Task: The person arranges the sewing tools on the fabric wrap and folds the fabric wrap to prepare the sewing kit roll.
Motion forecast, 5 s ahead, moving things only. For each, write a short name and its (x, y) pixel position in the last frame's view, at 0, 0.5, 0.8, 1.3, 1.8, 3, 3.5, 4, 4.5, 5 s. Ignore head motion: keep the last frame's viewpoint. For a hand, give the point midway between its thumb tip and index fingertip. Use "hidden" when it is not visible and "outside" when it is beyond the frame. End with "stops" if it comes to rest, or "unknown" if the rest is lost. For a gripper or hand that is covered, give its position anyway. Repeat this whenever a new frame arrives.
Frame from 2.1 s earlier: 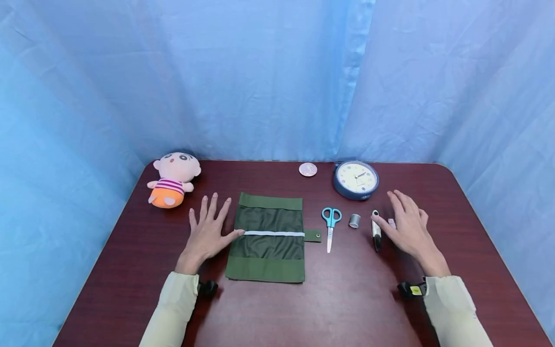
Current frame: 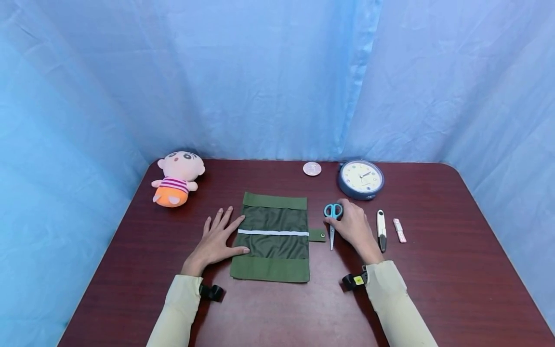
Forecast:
blue-handled scissors: (332, 224) (333, 222) (331, 219) (317, 209) (298, 206) (274, 204) (268, 204) (265, 205) (264, 208) (261, 215)
right hand: (335, 211) (334, 208) (332, 203) (319, 194) (301, 191) (281, 191) (277, 191) (275, 191) (274, 194) (270, 199)

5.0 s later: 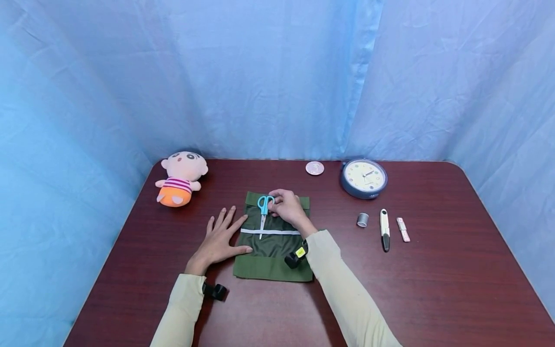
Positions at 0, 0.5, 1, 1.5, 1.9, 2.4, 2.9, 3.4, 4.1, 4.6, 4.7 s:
blue-handled scissors: (264, 214) (262, 219) (262, 224) (261, 228) (260, 231) (259, 234) stops
right hand: (273, 199) (272, 204) (270, 209) (269, 213) (269, 216) (268, 220) (268, 219) (267, 219) (279, 204) (314, 196) (319, 195)

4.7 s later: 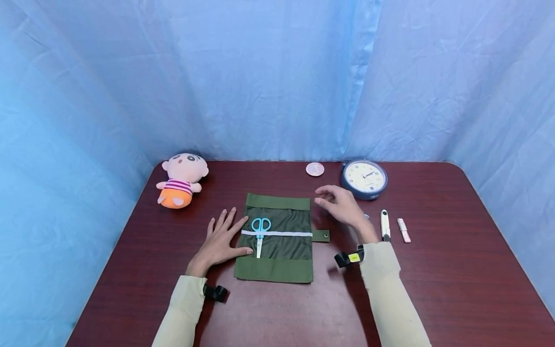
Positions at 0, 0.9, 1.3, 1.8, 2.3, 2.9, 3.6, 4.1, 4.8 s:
gray thread spool: (365, 218) (365, 218) (365, 218) (361, 221) (360, 221) (358, 220) (343, 214) (329, 212) (312, 213)
right hand: (319, 196) (362, 203) (363, 211) (364, 217) (364, 219) (362, 216) (347, 210) (333, 209) (316, 209)

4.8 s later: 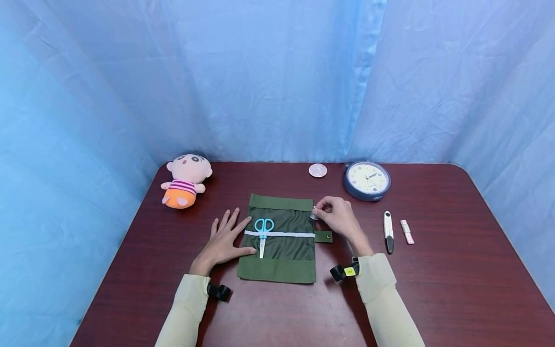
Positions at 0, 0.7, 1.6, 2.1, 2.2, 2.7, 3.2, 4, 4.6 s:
gray thread spool: (315, 214) (306, 216) (295, 219) (288, 222) (287, 222) (283, 225) stops
right hand: (319, 210) (309, 213) (298, 216) (292, 218) (290, 219) (285, 222) (283, 229) (282, 223) (283, 221)

